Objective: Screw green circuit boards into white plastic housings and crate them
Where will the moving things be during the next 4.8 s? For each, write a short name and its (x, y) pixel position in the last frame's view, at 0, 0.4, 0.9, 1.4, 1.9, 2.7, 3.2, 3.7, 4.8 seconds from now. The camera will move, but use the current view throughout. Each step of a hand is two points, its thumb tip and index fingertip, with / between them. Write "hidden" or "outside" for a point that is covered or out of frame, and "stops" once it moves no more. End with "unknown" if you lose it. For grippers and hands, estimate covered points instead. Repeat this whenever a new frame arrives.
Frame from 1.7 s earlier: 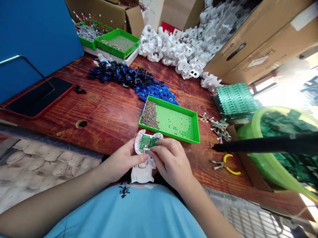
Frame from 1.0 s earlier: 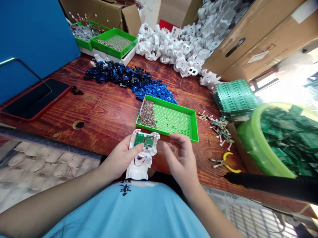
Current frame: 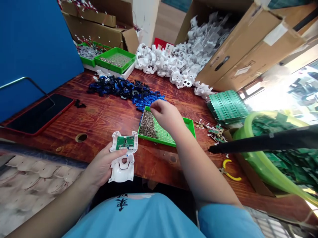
white plastic housing: (123, 157) (119, 155) (119, 151) (121, 156) (135, 166) (144, 169) (140, 160) (139, 158) (140, 162)
green circuit board: (125, 143) (122, 141) (120, 139) (121, 141) (134, 150) (143, 152) (136, 146) (139, 147) hidden
blue plastic button: hidden hidden hidden (144, 141) (144, 168) (142, 173) (138, 165) (137, 163) hidden
left hand: (130, 151)/(127, 142) (125, 146)/(125, 139) (119, 149)/(123, 138) (119, 160)/(123, 140) (134, 169)/(141, 150) (146, 182)/(149, 153) (141, 163)/(139, 149) (132, 169)/(127, 147) (154, 152)/(155, 150)
right hand: (153, 110)/(151, 110) (133, 103)/(135, 100) (128, 98)/(129, 98) (146, 140)/(144, 136) (146, 174)/(144, 169) (147, 179)/(142, 174) (202, 163)/(204, 156) (196, 125)/(201, 124) (158, 151)/(156, 138)

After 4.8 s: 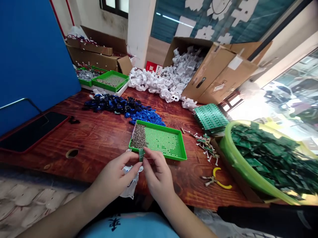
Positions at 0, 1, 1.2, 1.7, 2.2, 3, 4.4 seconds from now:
small circuit board with wire: (141, 155) (140, 167) (138, 169) (138, 162) (156, 165) (157, 156) (142, 175)
black plastic bracket: hidden hidden hidden hidden hidden (121, 141) (139, 178)
left hand: (141, 162)/(143, 160) (128, 168)/(136, 161) (126, 169)/(134, 163) (131, 164)/(136, 160) (118, 118)/(117, 113) (123, 142)/(121, 139) (141, 180)/(147, 175)
right hand: (146, 161)/(143, 148) (146, 171)/(145, 163) (145, 172)/(143, 168) (151, 168)/(141, 165) (161, 169)/(161, 166) (162, 161)/(162, 157) (151, 177)/(145, 174)

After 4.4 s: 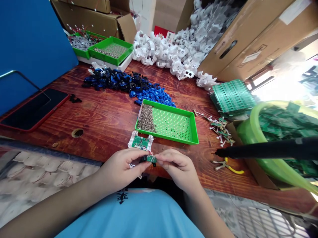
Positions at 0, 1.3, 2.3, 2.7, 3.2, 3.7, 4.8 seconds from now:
small circuit board with wire: (151, 159) (148, 153) (143, 153) (138, 159) (143, 164) (142, 175) (143, 184)
black plastic bracket: (147, 161) (146, 155) (142, 157) (134, 162) (140, 170) (138, 182) (134, 190)
left hand: (149, 163)/(156, 159) (151, 157)/(154, 154) (146, 156)/(152, 151) (136, 163)/(143, 155) (136, 169)/(145, 157) (132, 178)/(147, 168) (130, 188)/(146, 171)
right hand: (160, 161)/(154, 159) (157, 160)/(151, 158) (145, 167)/(147, 152) (141, 166)/(142, 155) (143, 168)/(145, 158) (149, 182)/(144, 180) (155, 184)/(154, 176)

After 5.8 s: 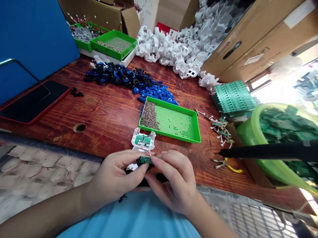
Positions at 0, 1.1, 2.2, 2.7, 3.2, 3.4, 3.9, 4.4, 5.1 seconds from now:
white plastic housing: (142, 149) (141, 153) (143, 163) (144, 163) (142, 161) (141, 161) (142, 161) (140, 159) (139, 161)
green circuit board: (143, 140) (142, 142) (145, 147) (146, 148) (143, 148) (142, 147) (142, 146) stops
blue plastic button: hidden (138, 158) (140, 168) hidden hidden hidden (142, 168) hidden hidden
small circuit board with wire: (145, 160) (144, 149) (159, 155) (143, 172) (141, 172) (139, 172) (162, 150) (139, 165) (138, 168)
black plastic bracket: (139, 164) (144, 155) (157, 160) (145, 179) (143, 180) (141, 180) (160, 157) (141, 172) (141, 175)
left hand: (145, 165)/(156, 163) (135, 160)/(135, 143) (146, 170)/(144, 149) (144, 182)/(146, 153) (144, 185)/(145, 154) (144, 188)/(146, 154) (143, 185)/(145, 147) (143, 184)/(145, 145) (142, 180)/(144, 147)
right hand: (150, 174)/(152, 161) (146, 159)/(146, 146) (159, 167)/(163, 151) (151, 185)/(148, 168) (149, 186)/(146, 169) (147, 185)/(143, 170) (162, 164)/(167, 149) (148, 175)/(144, 161) (147, 176)/(142, 166)

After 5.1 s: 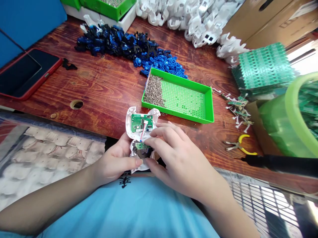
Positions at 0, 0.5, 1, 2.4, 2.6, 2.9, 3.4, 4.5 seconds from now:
white plastic housing: (142, 139) (140, 137) (139, 136) (156, 140) (164, 142) (166, 137) stops
green circuit board: (142, 122) (140, 123) (140, 121) (158, 128) (167, 129) (168, 127) (164, 125) (165, 124)
small circuit board with wire: (141, 145) (136, 143) (137, 142) (153, 145) (162, 146) (165, 142) (163, 142) (162, 142)
black plastic bracket: (144, 153) (140, 149) (143, 149) (155, 153) (163, 154) (167, 149) stops
black electric screwdriver: (288, 165) (288, 165) (288, 165) (288, 165) hidden hidden outside hidden
left hand: (145, 158)/(148, 124) (146, 143)/(148, 122) (143, 144)/(146, 127) (158, 149)/(160, 135) (168, 151)/(172, 138) (170, 145)/(174, 137) (167, 144)/(169, 135) (172, 144)/(169, 133)

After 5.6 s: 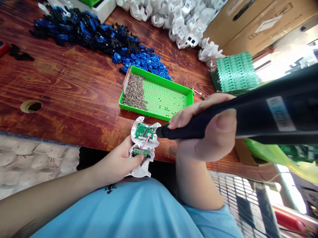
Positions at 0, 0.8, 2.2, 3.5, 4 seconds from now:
right hand: (220, 111)/(202, 113) (246, 62)/(232, 72) unknown

